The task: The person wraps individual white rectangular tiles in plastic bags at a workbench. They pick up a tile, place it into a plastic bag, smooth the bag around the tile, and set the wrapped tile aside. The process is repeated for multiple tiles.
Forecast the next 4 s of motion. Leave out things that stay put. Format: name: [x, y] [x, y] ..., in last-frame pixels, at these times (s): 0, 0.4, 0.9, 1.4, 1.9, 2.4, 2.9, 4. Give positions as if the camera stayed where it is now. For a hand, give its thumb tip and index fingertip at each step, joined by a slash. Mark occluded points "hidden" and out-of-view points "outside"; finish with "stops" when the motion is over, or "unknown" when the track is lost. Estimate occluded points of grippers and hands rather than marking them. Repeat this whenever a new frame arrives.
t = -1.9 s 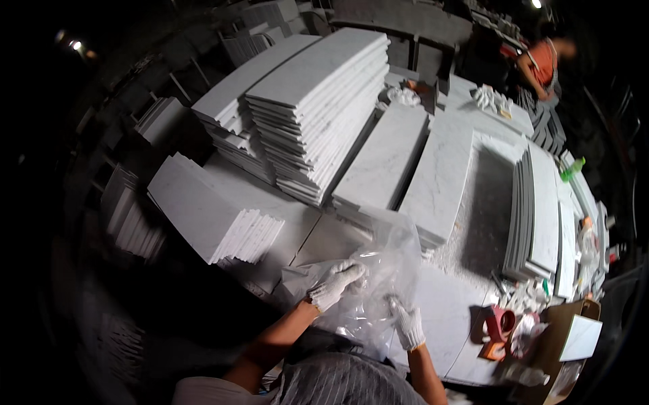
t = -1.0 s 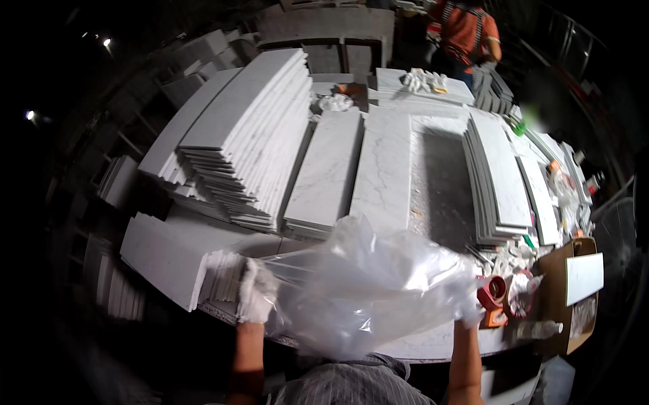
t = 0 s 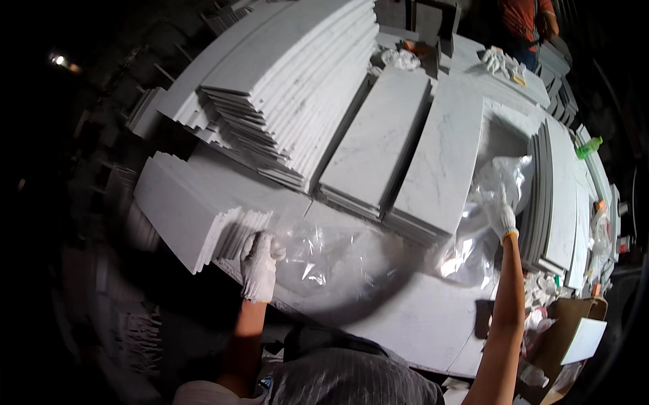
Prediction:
clear plastic bag: [335, 261] [337, 263] [334, 269] [341, 299] [324, 314] [339, 305] [337, 294] [366, 280]
left hand: [261, 235]/[265, 236] [335, 271]/[335, 270] [365, 333]/[361, 325] [352, 335]/[353, 313] [336, 346]/[334, 336] [361, 320]/[363, 323] [377, 318]/[374, 316] [305, 273]/[290, 246]
right hand: [491, 200]/[502, 181] [409, 287]/[417, 260] [401, 296]/[386, 290] [399, 313]/[390, 310] [419, 308]/[408, 311] [424, 313]/[417, 303] [385, 325]/[389, 300] [456, 312]/[446, 310]

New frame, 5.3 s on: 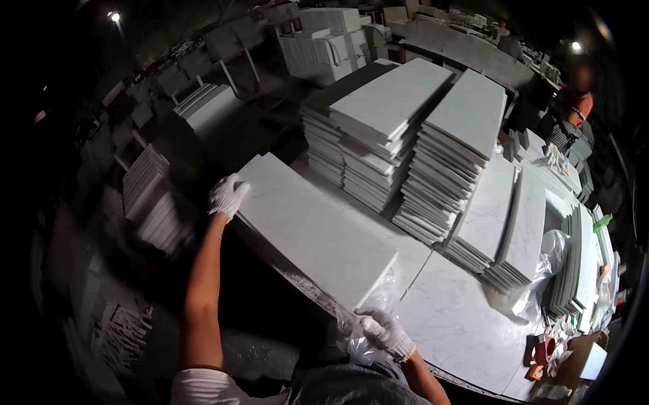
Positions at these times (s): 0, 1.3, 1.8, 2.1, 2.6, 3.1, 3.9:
clear plastic bag: [365, 329] [345, 345] [400, 397] outside outside outside [463, 367]
long white marble tile: [309, 233] [324, 258] [420, 327] [470, 353] [475, 349] [477, 339] [477, 339]
left hand: [248, 186]/[238, 179] [253, 238]/[271, 243] [325, 315]/[341, 301] [426, 355]/[431, 344] [451, 352]/[452, 349] [454, 357]/[445, 357] [462, 360]/[465, 345]
right hand: [365, 320]/[359, 313] [370, 332]/[363, 333] [458, 400]/[450, 391] outside unknown

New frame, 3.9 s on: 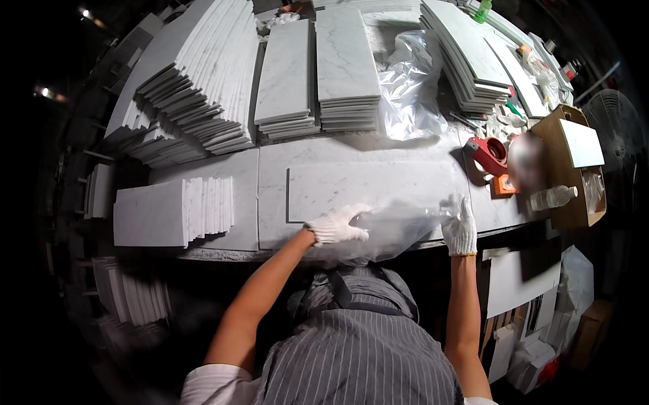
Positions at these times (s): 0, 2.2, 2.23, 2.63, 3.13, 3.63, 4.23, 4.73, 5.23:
clear plastic bag: [385, 231] [352, 225] [352, 225] [358, 231] [360, 223] [374, 219] [379, 216] [358, 237] [362, 251]
left hand: [365, 227]/[362, 208] [390, 210]/[391, 211] [393, 213]/[394, 214] [375, 200]/[378, 197] [337, 180]/[333, 163] [301, 142]/[297, 130] [335, 178]/[338, 158] [379, 212]/[380, 195] [366, 225]/[373, 202]
right hand: [469, 200]/[456, 196] [390, 227]/[388, 218] [386, 228]/[383, 219] [418, 222]/[412, 225] [434, 231]/[430, 230] [460, 244]/[459, 240] [470, 257]/[467, 255] [442, 267]/[445, 263] [436, 284]/[437, 282]

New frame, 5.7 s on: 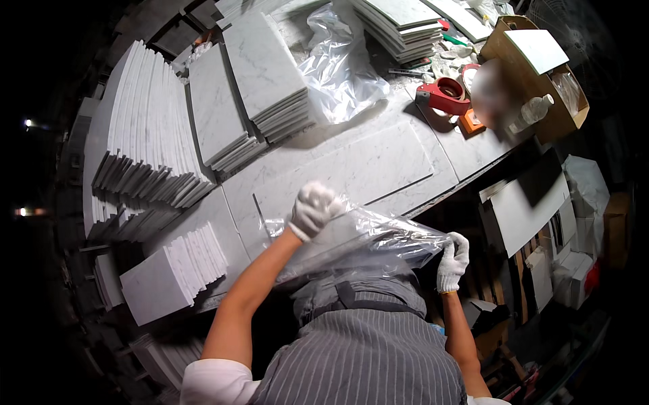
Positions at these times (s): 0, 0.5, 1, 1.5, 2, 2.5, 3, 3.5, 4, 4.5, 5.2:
clear plastic bag: [350, 241] [345, 246] [341, 218] [361, 195] [352, 190] [346, 193] [343, 200] [344, 205] [347, 206] [350, 206] [352, 190]
left hand: [332, 205]/[333, 203] [329, 217]/[326, 208] [341, 153]/[337, 151] [407, 164]/[408, 144] [371, 175]/[369, 155] [286, 240]/[266, 246] [283, 243]/[281, 250] [288, 248]/[279, 251] [283, 258]/[280, 260] [391, 194]/[394, 180] [394, 178]/[392, 159]
right hand: [448, 241]/[449, 237] [439, 249]/[438, 245] [436, 248]/[436, 244] [462, 243]/[459, 246] [408, 160]/[412, 143] [413, 150]/[423, 142] [426, 155]/[432, 156] [427, 153]/[434, 155] [428, 156]/[435, 161] [427, 155]/[434, 160] [396, 164]/[397, 150]

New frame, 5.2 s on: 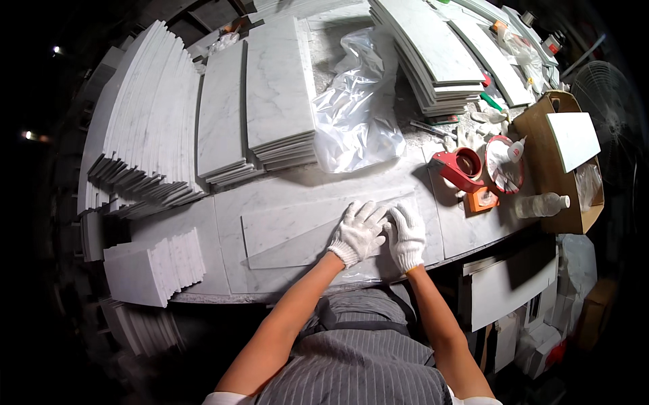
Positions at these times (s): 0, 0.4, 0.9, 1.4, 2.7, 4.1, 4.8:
clear plastic bag: [335, 241] [323, 244] [319, 241] [329, 240] [321, 242] [336, 230] [337, 229]
left hand: [381, 237]/[384, 217] [267, 221]/[261, 206] [313, 249]/[311, 230] [294, 238]/[289, 219] [324, 253]/[324, 237] [352, 239]/[358, 218] [353, 234]/[358, 214]
right hand: [385, 227]/[390, 214] [381, 222]/[390, 201] [385, 219]/[393, 198] [388, 215]/[400, 193] [390, 213]/[400, 193] [419, 251]/[431, 241] [396, 226]/[408, 209]

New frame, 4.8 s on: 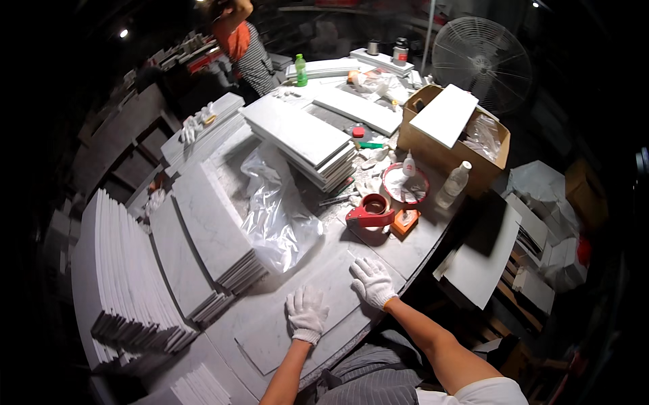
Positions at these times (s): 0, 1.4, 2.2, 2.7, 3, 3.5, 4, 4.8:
white marble tile: [444, 115] [445, 126] [361, 87] [348, 91] [350, 93] [352, 92] [348, 94] [338, 70]
left hand: [328, 308]/[322, 291] [341, 305]/[334, 292] [349, 298]/[340, 285] unknown
right hand: [355, 283]/[355, 266] [460, 111]/[454, 114] [373, 66]/[372, 69] [357, 67]/[355, 71] [358, 68]/[356, 73] [360, 69]/[358, 74] [357, 71]/[355, 74] [359, 56]/[357, 61]

